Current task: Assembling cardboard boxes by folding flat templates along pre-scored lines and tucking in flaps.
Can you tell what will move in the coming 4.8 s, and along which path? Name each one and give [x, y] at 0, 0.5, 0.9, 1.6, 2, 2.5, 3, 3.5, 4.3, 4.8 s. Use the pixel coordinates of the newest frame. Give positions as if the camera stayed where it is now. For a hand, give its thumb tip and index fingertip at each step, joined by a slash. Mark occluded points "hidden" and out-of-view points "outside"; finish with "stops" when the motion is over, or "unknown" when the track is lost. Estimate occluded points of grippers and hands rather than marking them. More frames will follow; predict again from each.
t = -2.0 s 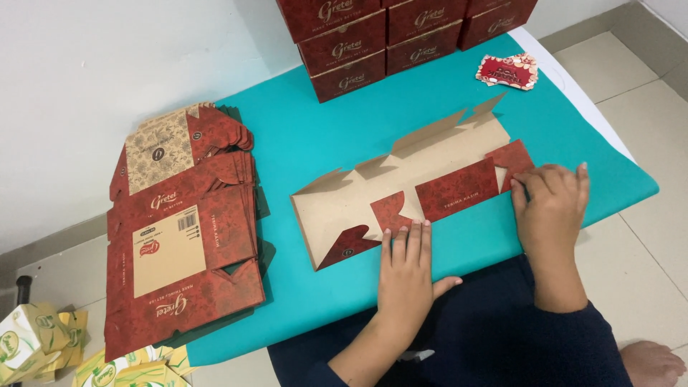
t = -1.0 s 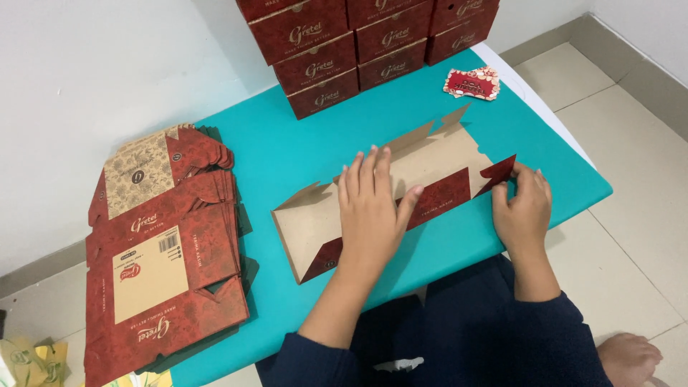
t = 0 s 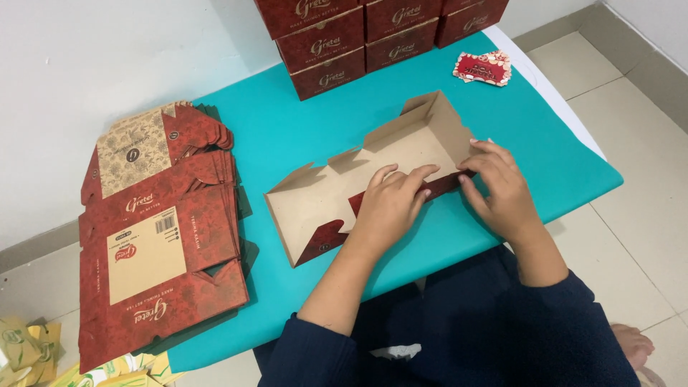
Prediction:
red and tan cardboard box: [376, 181] [368, 181] [367, 182] [357, 181] [357, 183] [360, 178] [364, 174] [364, 175] [347, 178] [342, 173]
left hand: [426, 192]/[433, 168] [401, 195]/[412, 170] [401, 196]/[411, 176] [405, 204]/[403, 177] [346, 219]/[334, 190] [389, 202]/[392, 196] [401, 199]/[415, 188] [407, 198]/[413, 189] [371, 218]/[378, 215] [349, 221]/[353, 223]
right hand: [461, 176]/[461, 167] [449, 175]/[448, 172] [435, 180]/[437, 174] [429, 186]/[422, 181] [428, 186]/[423, 176] [427, 187]/[421, 179] [427, 188]/[423, 182] [428, 190]/[421, 185] [458, 175]/[447, 151] [443, 178]/[433, 152]

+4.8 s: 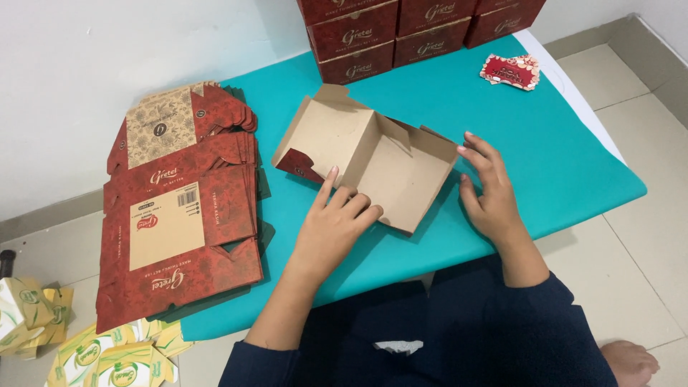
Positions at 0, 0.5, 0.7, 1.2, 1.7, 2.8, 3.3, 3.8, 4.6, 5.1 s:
red and tan cardboard box: [365, 161] [366, 156] [356, 160] [350, 153] [363, 154] [377, 146] [372, 147] [371, 147] [370, 147] [367, 166]
left hand: [369, 209]/[373, 211] [377, 227]/[365, 197] [387, 261]/[381, 230] [327, 217]/[333, 198] [326, 197]/[326, 186] [355, 200]/[352, 189] [332, 190]/[324, 184] [347, 195]/[339, 194] [314, 192]/[307, 173] [327, 181]/[322, 164]
right hand: [464, 173]/[457, 146] [421, 220]/[416, 205] [385, 244]/[381, 226] [377, 192]/[369, 182] [401, 177]/[399, 174] [376, 191]/[362, 177] [372, 192]/[363, 176] [370, 193]/[362, 178] [390, 189]/[380, 190] [417, 160]/[403, 170]

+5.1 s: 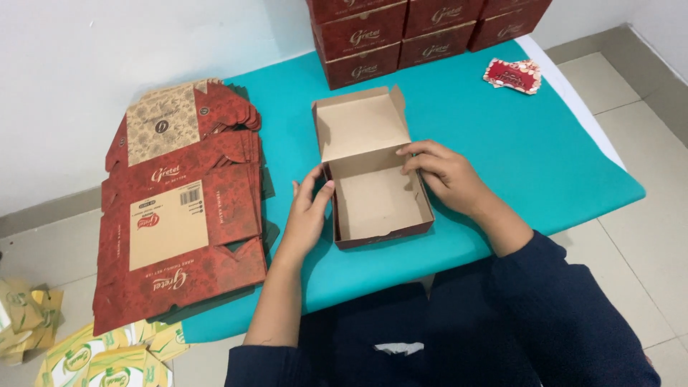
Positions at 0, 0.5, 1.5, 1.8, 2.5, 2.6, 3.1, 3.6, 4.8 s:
red and tan cardboard box: [371, 170] [360, 164] [356, 169] [357, 169] [368, 171] [369, 172] [374, 167] [375, 182] [381, 193]
red thank-you card: [512, 76] [508, 77] [384, 137] [361, 196] [371, 206] stops
left hand: [330, 185]/[325, 168] [329, 184]/[318, 170] [327, 186]/[310, 173] [321, 184]/[314, 169] [325, 184]/[320, 164] [324, 181]/[320, 162] [330, 183]/[320, 160] [331, 199]/[312, 149] [334, 197]/[320, 149]
right hand: [421, 165]/[407, 174] [518, 89]/[515, 84] [408, 136]/[391, 128] [368, 183]/[369, 183] [375, 132]/[372, 137] [444, 63]/[434, 86] [422, 90]/[418, 71] [423, 149]/[417, 115] [420, 173]/[414, 131]

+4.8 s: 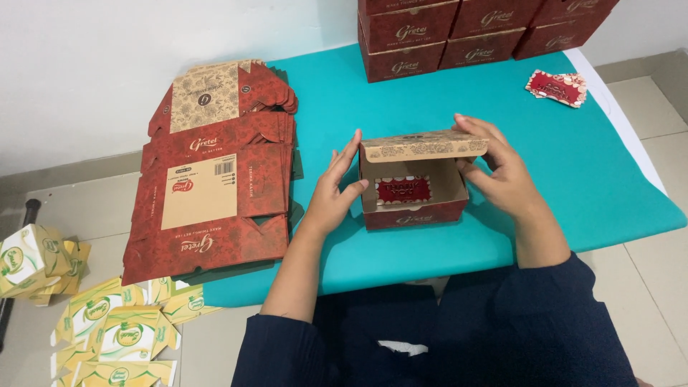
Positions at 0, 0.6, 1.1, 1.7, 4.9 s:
red and tan cardboard box: [415, 181] [410, 168] [411, 181] [410, 171] hidden
left hand: [368, 179]/[360, 130] [359, 192]/[360, 134] [361, 216]/[355, 172] [381, 215]/[378, 207] [383, 224]/[381, 217]
right hand: [457, 165]/[457, 121] [456, 177]/[446, 141] [465, 198]/[463, 169] [461, 190]/[466, 185] unknown

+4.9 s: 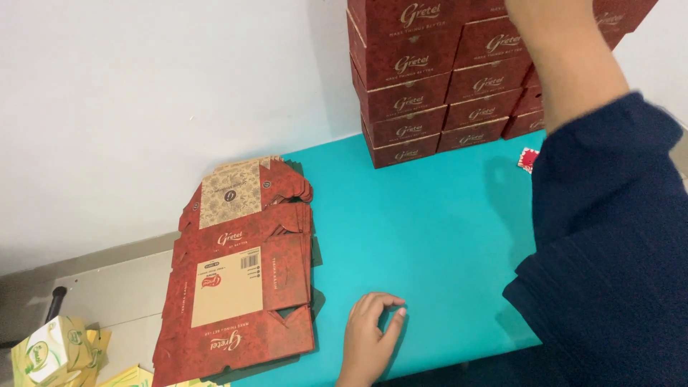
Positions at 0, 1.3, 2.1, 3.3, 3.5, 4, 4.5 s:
flat red cardboard box template: [232, 264] [228, 275] [232, 257] [418, 253] stops
left hand: [402, 316]/[399, 308] [234, 369]/[230, 358] [190, 318]/[184, 315] [406, 356]/[439, 372] [414, 369]/[445, 381] [467, 374]/[430, 317] [456, 373]/[423, 316]

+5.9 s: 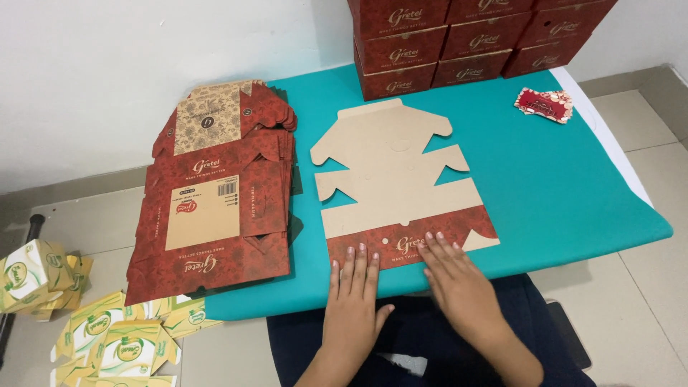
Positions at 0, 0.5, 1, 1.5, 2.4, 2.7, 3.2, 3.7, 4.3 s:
flat red cardboard box template: [400, 188] [399, 191] [406, 197] [408, 200] [410, 200] [410, 201] [412, 200] [408, 210] [426, 209]
left hand: [394, 307]/[375, 254] [394, 294]/[372, 249] [383, 271]/[379, 235] [419, 287]/[396, 240] [410, 302]/[398, 245] [410, 303]/[395, 246] [406, 283]/[390, 239] [369, 251]/[319, 204] [364, 250]/[357, 252]
right hand: [421, 274]/[421, 244] [435, 269]/[417, 243] [433, 198]/[426, 185] [418, 200]/[418, 179] [467, 251]/[472, 227] [415, 266]/[414, 240] [429, 254]/[427, 237] [444, 200]/[430, 181] [465, 177]/[452, 164]

